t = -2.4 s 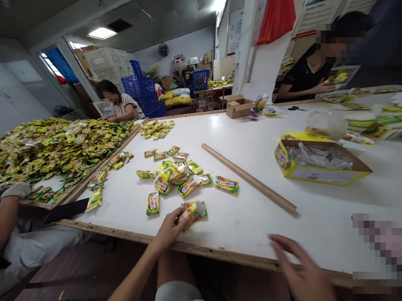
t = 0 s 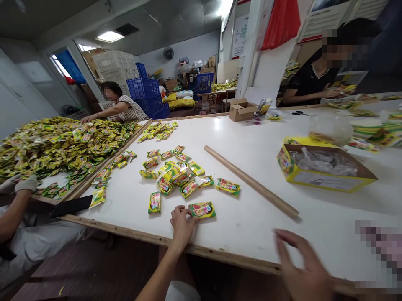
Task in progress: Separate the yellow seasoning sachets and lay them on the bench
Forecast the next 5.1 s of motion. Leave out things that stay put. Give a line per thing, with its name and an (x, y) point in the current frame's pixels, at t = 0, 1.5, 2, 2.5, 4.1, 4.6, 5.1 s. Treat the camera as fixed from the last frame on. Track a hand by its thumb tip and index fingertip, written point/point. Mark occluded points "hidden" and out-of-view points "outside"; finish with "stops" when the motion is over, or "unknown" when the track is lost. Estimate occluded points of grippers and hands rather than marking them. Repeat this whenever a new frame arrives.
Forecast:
yellow-green sachet: (202, 210) (207, 231) (267, 239) hidden hidden hidden hidden
yellow-green sachet: (155, 202) (155, 202) (155, 202) (176, 211) (208, 231) hidden hidden
yellow-green sachet: (165, 186) (165, 186) (165, 186) (165, 186) (165, 186) (165, 186) (181, 210)
left hand: (194, 217)/(193, 216) (206, 216)/(207, 216) (182, 208)/(177, 198) (179, 217)/(169, 207) (206, 215)/(207, 215) (186, 205)/(184, 194) (175, 217)/(184, 200)

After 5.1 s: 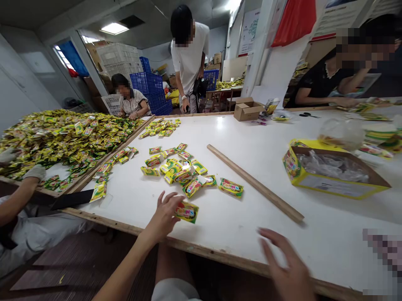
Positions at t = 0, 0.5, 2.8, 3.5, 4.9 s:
yellow-green sachet: (187, 212) (206, 227) hidden hidden hidden
yellow-green sachet: (192, 187) (192, 187) (210, 204) (212, 230) (211, 230)
left hand: (176, 216)/(186, 199) (204, 224)/(200, 210) (213, 216)/(204, 196) (214, 226)/(207, 209) (212, 225)/(206, 210)
right hand: (265, 240)/(263, 231) (213, 226)/(217, 214) (263, 237)/(264, 230) (220, 225)/(222, 213) (220, 225)/(220, 213)

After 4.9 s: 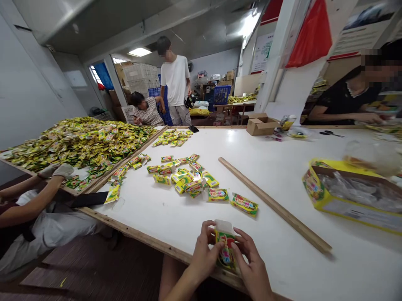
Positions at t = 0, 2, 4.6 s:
yellow-green sachet: (195, 190) (212, 205) hidden
yellow-green sachet: (183, 184) (183, 184) (197, 196)
left hand: (224, 242)/(218, 225) (210, 205)/(204, 190) (192, 208)/(189, 193)
right hand: (234, 244)/(233, 231) (307, 278)/(308, 268) unknown

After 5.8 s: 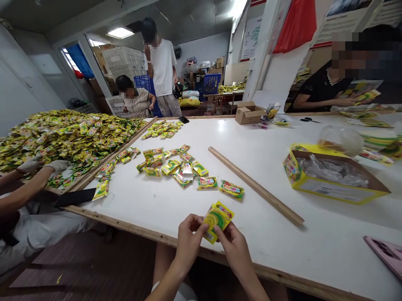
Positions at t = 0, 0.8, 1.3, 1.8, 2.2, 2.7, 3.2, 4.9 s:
yellow-green sachet: (217, 222) (215, 223) (202, 219) (209, 228) (211, 231) (211, 233) (212, 231) hidden
left hand: (208, 222)/(203, 225) (209, 223)/(201, 224) (210, 224)/(210, 218) (213, 223)/(210, 212) (211, 222)/(207, 217) (212, 220)/(211, 216) (211, 214)/(210, 215) (157, 167)/(155, 163)
right hand: (214, 224)/(213, 219) (212, 227)/(211, 222) (211, 228)/(209, 226) (215, 224)/(217, 215) (218, 223)/(216, 216) (216, 219)/(213, 217) (214, 214)/(214, 216) unknown

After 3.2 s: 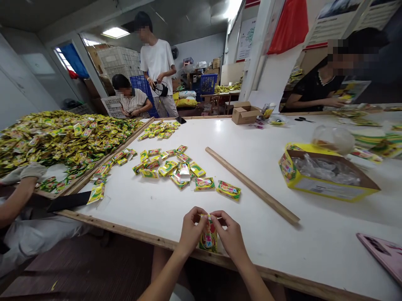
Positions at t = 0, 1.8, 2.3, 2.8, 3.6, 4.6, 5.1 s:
yellow-green sachet: (179, 180) (179, 180) (179, 180) (179, 180) (212, 226) (212, 236) (212, 235)
yellow-green sachet: (150, 173) (150, 171) (161, 176) (188, 198) stops
yellow-green sachet: (167, 168) (167, 168) (172, 169) (196, 183) stops
yellow-green sachet: hidden (138, 166) (159, 164) (178, 180) stops
yellow-green sachet: hidden (152, 162) (166, 163) (190, 176) (188, 179) stops
yellow-green sachet with white flap: (184, 171) (184, 171) (184, 171) (208, 173) stops
left hand: (208, 215)/(207, 217) (154, 169)/(151, 165) (162, 165)/(159, 161) (181, 182)/(176, 173) (209, 223)/(201, 209) (210, 222)/(212, 219) (210, 218)/(211, 218)

